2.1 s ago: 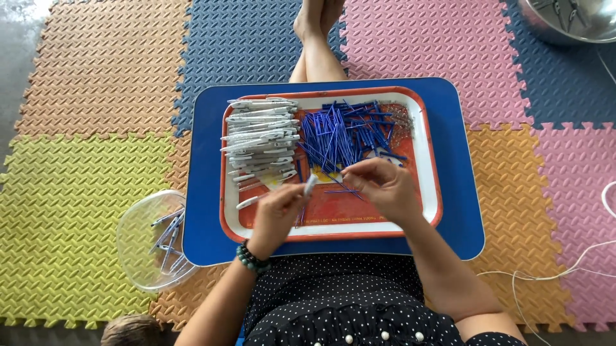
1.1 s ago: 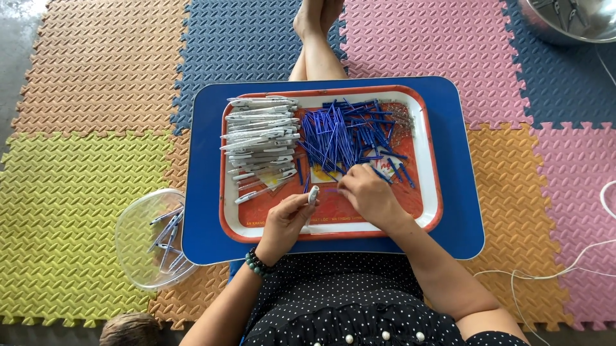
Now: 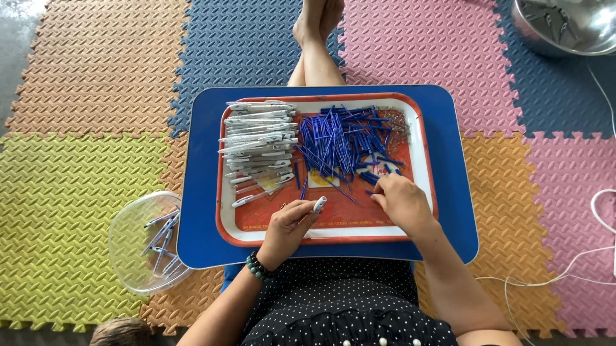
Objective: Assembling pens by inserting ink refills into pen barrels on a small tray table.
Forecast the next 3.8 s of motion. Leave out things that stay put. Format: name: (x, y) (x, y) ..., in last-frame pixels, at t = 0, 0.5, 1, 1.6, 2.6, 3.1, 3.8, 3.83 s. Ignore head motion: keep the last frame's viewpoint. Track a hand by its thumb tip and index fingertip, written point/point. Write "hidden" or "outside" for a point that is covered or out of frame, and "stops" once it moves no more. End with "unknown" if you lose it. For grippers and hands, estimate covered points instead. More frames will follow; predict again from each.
white pen barrel: (318, 206) (322, 203) (325, 204) (324, 203) (325, 200) (327, 199) (309, 179) (308, 178)
blue pen plunger: (373, 193) (337, 196) (338, 196) (348, 179) (342, 183) (342, 187) hidden hidden
left hand: (318, 213)/(322, 205) (321, 211)/(326, 202) (324, 212)/(329, 202) (323, 211)/(328, 201) (323, 209)/(329, 199) (321, 208)/(325, 197) (306, 198)/(311, 183) (304, 197)/(310, 183)
right hand: (376, 198)/(378, 195) (341, 198)/(336, 194) (336, 199)/(335, 194) (354, 175)/(345, 163) (351, 173)/(348, 168) (343, 184)/(344, 187) outside outside/(412, 4)

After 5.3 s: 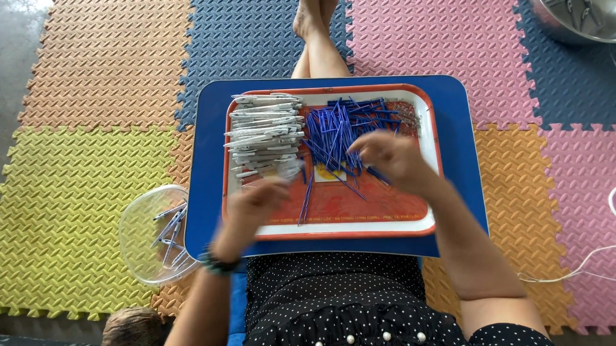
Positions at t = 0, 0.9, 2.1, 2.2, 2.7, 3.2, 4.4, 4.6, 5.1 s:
white pen barrel: hidden (254, 182) (317, 187) (322, 188) (327, 190) (332, 185) (325, 191) (333, 195) (334, 198)
blue ink refill: (351, 188) (351, 188) (351, 188) (351, 188) (351, 188) (351, 188) (347, 180) (357, 156) (347, 169)
left hand: (283, 193)/(291, 189) (267, 186)/(268, 179) (314, 206)/(313, 177) (317, 207)/(322, 192) (333, 205)/(329, 194) (343, 200)/(336, 189) (323, 206)/(325, 188) (326, 208)/(329, 191) (327, 209)/(331, 196)
right hand: (359, 151)/(355, 155) (386, 179)/(387, 177) (378, 170)/(377, 165) (373, 172)/(375, 167) (358, 179)/(360, 174) (351, 183)/(353, 180) (347, 185)/(350, 184) (352, 169)/(367, 137) (343, 181)/(347, 155)

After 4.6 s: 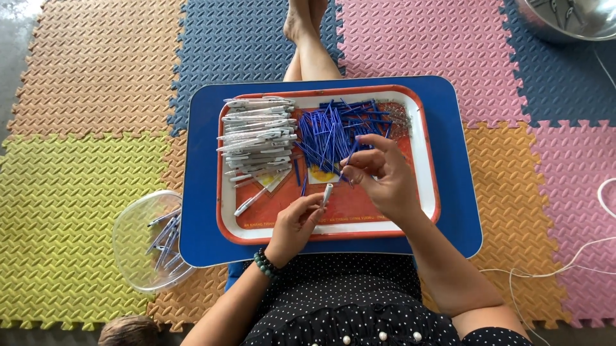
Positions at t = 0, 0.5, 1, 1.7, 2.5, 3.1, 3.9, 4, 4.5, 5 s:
white pen barrel: (251, 201) (251, 201) (251, 201) (251, 201) (251, 201) (251, 201) (251, 201) (251, 201) (250, 202) (272, 196)
blue ink refill: (348, 158) (338, 171) hidden hidden hidden hidden hidden hidden hidden hidden
blue pen plunger: hidden hidden (361, 176) (350, 173) (349, 181) (348, 183) hidden hidden hidden hidden
left hand: (320, 210)/(323, 194) (321, 211)/(324, 198) (318, 210)/(323, 193) (321, 218)/(328, 199) (318, 217)/(326, 203) (317, 219)/(324, 206) (232, 206)/(239, 189) (181, 216)/(182, 202) (245, 212)/(237, 198) (284, 200)/(286, 193)
right hand: (344, 171)/(357, 139) (335, 183)/(338, 157) (359, 182)/(360, 179) (348, 174)/(353, 161) (353, 171)/(354, 180) (344, 179)/(348, 189) (335, 182)/(338, 184) (332, 192)/(333, 188) (330, 193)/(330, 189) (328, 189)/(327, 183)

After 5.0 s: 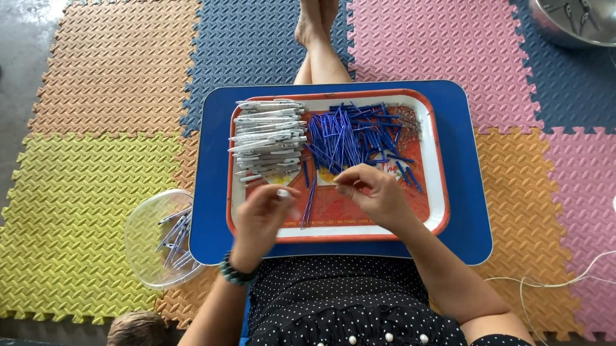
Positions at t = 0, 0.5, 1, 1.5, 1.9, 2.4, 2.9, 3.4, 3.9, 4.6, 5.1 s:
white pen barrel: (282, 194) (315, 205) (314, 213) (298, 193) (281, 198) (307, 195) (316, 201) (323, 203) (328, 207) (322, 196) (294, 189)
blue ink refill: (309, 203) (309, 203) (309, 203) (309, 203) (315, 201) (335, 180) (348, 184) (354, 186) (360, 190) (338, 183) hidden
left hand: (293, 199)/(295, 193) (324, 207)/(322, 199) (321, 215)/(321, 206) (299, 199)/(302, 185) (281, 194)/(278, 172) (305, 203)/(308, 184) (311, 208)/(318, 187) (317, 209)/(328, 188) (321, 215)/(333, 196) (315, 203)/(326, 183) (290, 186)/(295, 168)
right hand: (336, 189)/(335, 183) (332, 198)/(329, 195) (327, 201)/(330, 200) (319, 187)/(312, 183) (321, 190)/(327, 191) (340, 180)/(342, 178) (350, 181)/(353, 179) (352, 183)/(352, 180) (345, 184)/(339, 181) (351, 164)/(344, 140) (336, 189)/(338, 185)

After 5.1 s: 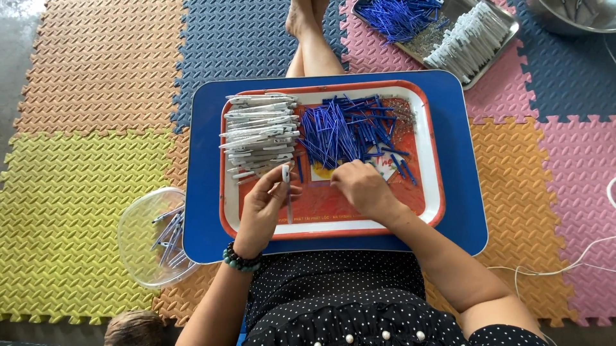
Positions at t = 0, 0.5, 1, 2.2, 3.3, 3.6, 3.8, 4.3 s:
white pen barrel: (287, 187) (304, 189) (308, 197) (316, 186) (328, 192) stops
blue ink refill: hidden (327, 177) (340, 157) hidden hidden hidden hidden hidden
blue pen plunger: hidden hidden hidden (370, 170) (352, 173) (360, 167) (360, 164) (341, 169)
left hand: (284, 184)/(288, 164) (302, 194)/(309, 173) (308, 190)/(314, 169) (314, 197)/(314, 177) (321, 203)/(328, 188) stops
right hand: (332, 184)/(333, 181) (341, 175)/(341, 173) (357, 148)/(357, 145) (373, 176)/(370, 164) (349, 174)/(345, 158) (359, 177)/(356, 156) (357, 176)/(357, 148) (336, 180)/(337, 151)

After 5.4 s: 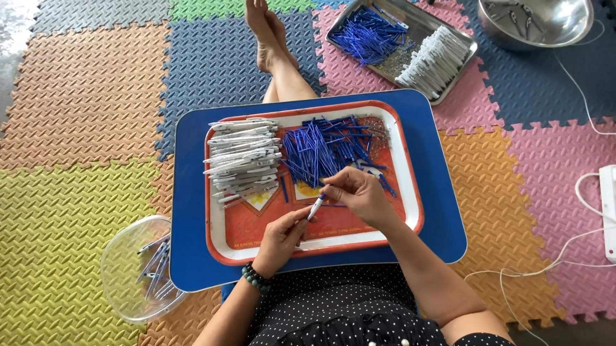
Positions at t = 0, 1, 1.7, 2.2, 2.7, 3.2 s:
left hand: (305, 220)/(313, 207) (308, 219)/(313, 207) (305, 226)/(312, 214) (305, 228)/(313, 216) (306, 231)/(315, 218) (307, 231)/(316, 220)
right hand: (323, 188)/(322, 182) (394, 156)/(419, 127) (334, 200)/(322, 190) (323, 206)/(322, 209) (325, 211)/(324, 212) (328, 209)/(330, 214)

